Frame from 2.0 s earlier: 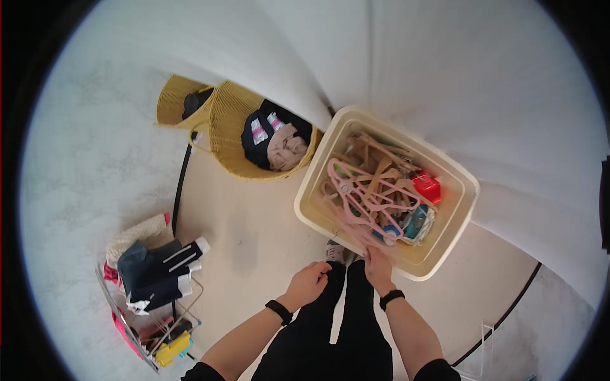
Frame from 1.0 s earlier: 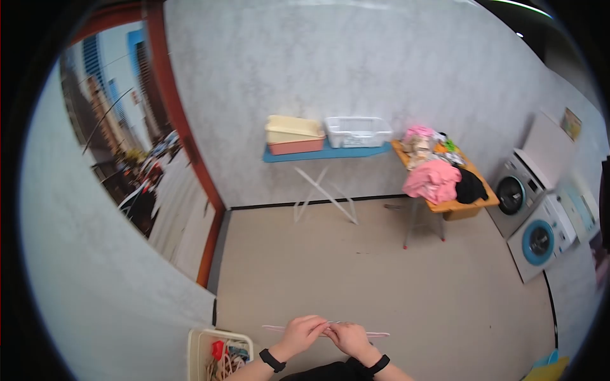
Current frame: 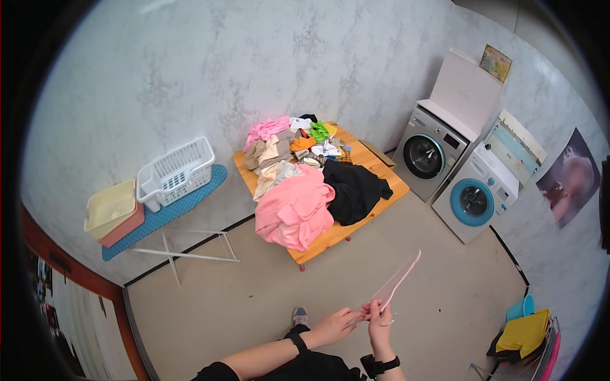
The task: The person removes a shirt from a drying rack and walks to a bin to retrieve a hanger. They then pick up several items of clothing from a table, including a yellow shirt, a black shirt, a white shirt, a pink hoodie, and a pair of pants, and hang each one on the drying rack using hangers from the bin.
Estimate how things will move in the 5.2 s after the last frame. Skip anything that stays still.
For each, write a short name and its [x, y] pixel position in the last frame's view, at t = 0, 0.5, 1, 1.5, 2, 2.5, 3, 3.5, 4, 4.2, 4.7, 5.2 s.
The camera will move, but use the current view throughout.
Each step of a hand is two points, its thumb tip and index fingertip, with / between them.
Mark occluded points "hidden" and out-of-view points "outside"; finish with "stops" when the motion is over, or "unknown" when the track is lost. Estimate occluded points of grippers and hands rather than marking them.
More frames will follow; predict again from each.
pink plastic hanger: [383, 297] [416, 223] [408, 173] [367, 134] [390, 147] [482, 261] [428, 305] [426, 299] [441, 245] [447, 244] [460, 261] [453, 261]
black T-shirt: [355, 190] [355, 190] [358, 188] [357, 151] [411, 188] [466, 265] [446, 326] [446, 315] [457, 324] [463, 324] [454, 299] [459, 285]
left hand: [353, 324]/[361, 314] [356, 231]/[359, 223] [360, 179]/[358, 168] [357, 134]/[358, 134] [447, 185]/[442, 182] [489, 257]/[485, 259] [497, 351]/[499, 351] [486, 319]/[483, 321] [470, 327]/[465, 334] [478, 321]/[473, 327] [473, 299]/[470, 306] [461, 274]/[461, 281]
right hand: [372, 301]/[373, 298] [413, 230]/[410, 233] [409, 178]/[409, 182] [375, 149]/[376, 144] [405, 160]/[404, 156] [481, 251]/[478, 249] [425, 291]/[423, 297] [427, 285]/[420, 293] [440, 234]/[432, 236] [445, 232]/[438, 234] [465, 263]/[456, 267] [458, 264]/[452, 266]

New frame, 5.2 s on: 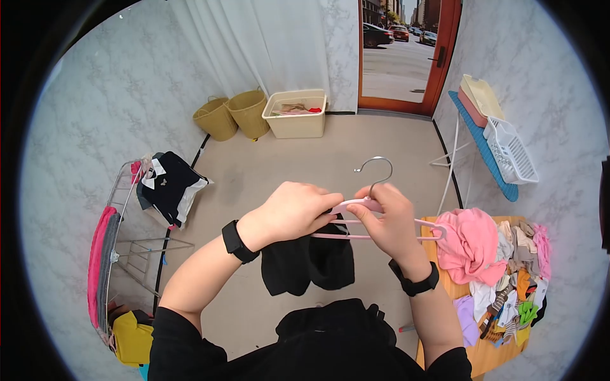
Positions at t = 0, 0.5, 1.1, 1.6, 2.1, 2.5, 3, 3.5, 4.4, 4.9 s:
pink plastic hanger: [357, 217] [296, 180] [287, 182] [303, 223] [309, 220] [296, 193] [330, 169] [321, 177] [310, 204] [257, 237]
black T-shirt: [305, 260] [300, 229] [325, 240] [345, 244] [323, 244] [303, 239] [321, 216] [315, 219] [323, 239] [281, 256]
left hand: [333, 216]/[329, 207] [276, 184]/[278, 171] [270, 208]/[275, 200] [289, 206]/[281, 234] [311, 210]/[286, 232] [300, 186]/[286, 204] [239, 194]/[235, 192] [248, 205]/[243, 183] [305, 193]/[305, 196] [245, 236]/[249, 236]
right hand: [353, 208]/[357, 204] [346, 239]/[350, 236] [389, 194]/[394, 194] [406, 194]/[409, 193] [367, 203]/[370, 190] [361, 194]/[367, 189] [401, 177]/[406, 171] [391, 196]/[394, 191] [402, 222]/[405, 219] [345, 219]/[345, 197]

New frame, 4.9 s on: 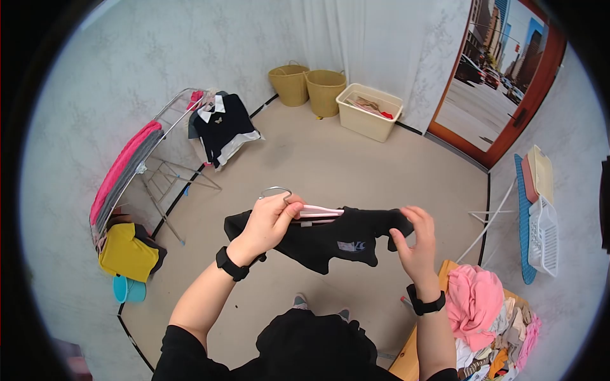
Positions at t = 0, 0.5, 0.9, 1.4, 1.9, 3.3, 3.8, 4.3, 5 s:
pink plastic hanger: [310, 211] [231, 213] [222, 174] [225, 109] [216, 102] [216, 100] stops
black T-shirt: [324, 238] [229, 237] [221, 196] [225, 117] [219, 106] [210, 107] [223, 95] stops
gray-blue shirt: hidden [210, 121] [210, 121] [210, 121] [210, 121] [210, 121] [210, 121] [203, 110] [194, 83]
left hand: [300, 205]/[302, 207] [217, 207]/[221, 209] [204, 177]/[207, 174] [213, 111]/[215, 109] [214, 101]/[212, 102] [216, 97]/[216, 98] stops
right hand: [395, 231]/[404, 211] [250, 216]/[250, 209] [243, 170]/[244, 168] [236, 105]/[237, 104] [223, 99]/[223, 99] [201, 92]/[199, 92] [200, 94]/[196, 94] [207, 99]/[205, 100] [218, 99]/[217, 101]

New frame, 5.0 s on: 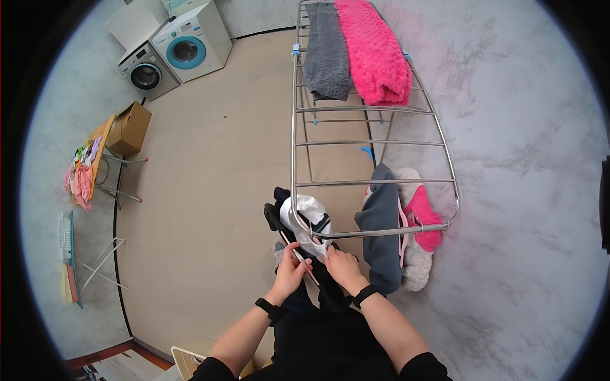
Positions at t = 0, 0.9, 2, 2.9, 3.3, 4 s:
pink plastic hanger: [298, 255] [334, 241] [335, 234] hidden hidden hidden
black T-shirt: [300, 262] [340, 241] [325, 244] hidden hidden hidden
black sweater with white collar: [313, 229] [372, 235] [364, 234] hidden hidden hidden
left hand: [309, 260]/[301, 245] [339, 244]/[335, 228] [257, 280]/[258, 273] [187, 313]/[192, 314] [177, 335]/[179, 333] [233, 376]/[236, 374]
right hand: [325, 258]/[332, 254] [372, 264]/[378, 262] [368, 284]/[377, 275] [237, 225]/[238, 224] [163, 247]/[165, 246] [194, 362]/[195, 362]

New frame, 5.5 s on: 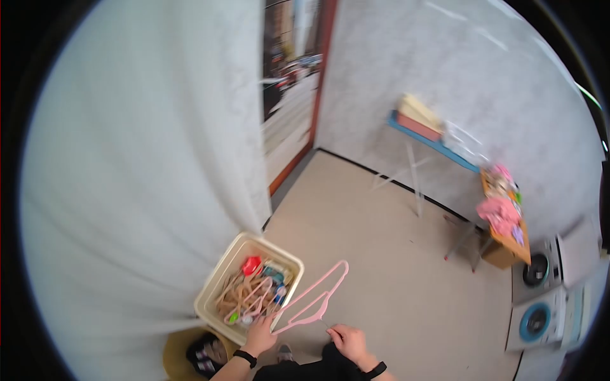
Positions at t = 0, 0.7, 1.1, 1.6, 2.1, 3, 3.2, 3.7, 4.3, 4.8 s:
pink plastic hanger: [310, 303] [469, 322] [494, 299] [517, 283] [529, 252] [527, 238] [524, 242] [526, 231] [548, 229] [548, 229]
pink hoodie: [498, 213] [498, 213] [498, 213] [498, 213] [506, 222] [512, 237] stops
white printed T-shirt: hidden [514, 223] [514, 223] [514, 223] [514, 223] [514, 222] [517, 218] [550, 183] [553, 229] [552, 248]
left hand: [277, 333]/[274, 313] [455, 316]/[458, 309] [486, 282]/[485, 281] [506, 237]/[511, 222] [519, 231]/[514, 225] [512, 220]/[511, 217] [516, 214]/[514, 214] [553, 177]/[553, 174] [568, 221]/[566, 215] [536, 269]/[538, 271]
right hand: [330, 329]/[334, 332] [493, 338]/[495, 335] [503, 291]/[502, 295] [526, 275]/[524, 280] [538, 250]/[537, 253] [533, 233]/[533, 232] [529, 240]/[529, 235] [530, 231]/[529, 225] [543, 218]/[541, 217] [553, 239]/[552, 241]

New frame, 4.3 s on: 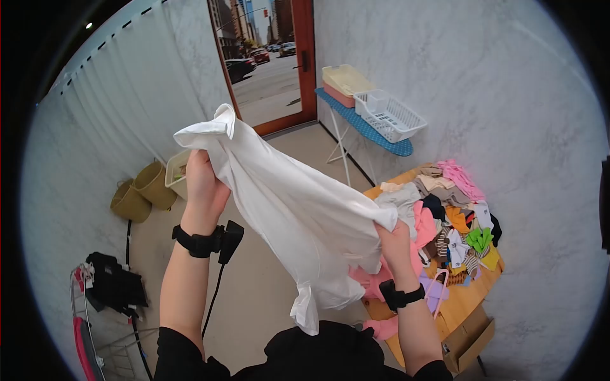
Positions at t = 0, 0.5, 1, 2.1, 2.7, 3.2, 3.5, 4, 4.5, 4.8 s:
white printed T-shirt: [300, 219] [240, 243] [272, 224] [325, 242] [341, 244] [268, 245] [285, 261] [318, 273] [367, 283] [358, 278]
left hand: [208, 135]/[224, 121] [216, 246]/[195, 226] [251, 249]/[251, 245] [298, 211]/[303, 207] [326, 276]/[328, 268] [259, 221]/[262, 214] [251, 230]/[259, 223] [284, 253]/[283, 258] [351, 269]/[347, 275] [344, 254]/[341, 261]
right hand: [374, 220]/[371, 213] [246, 216]/[240, 215] [309, 175]/[296, 171] [400, 213]/[414, 203] [347, 229]/[341, 221] [305, 263]/[315, 215] [315, 247]/[314, 240] [364, 263]/[362, 255] [414, 308]/[421, 302] [411, 309]/[424, 303]

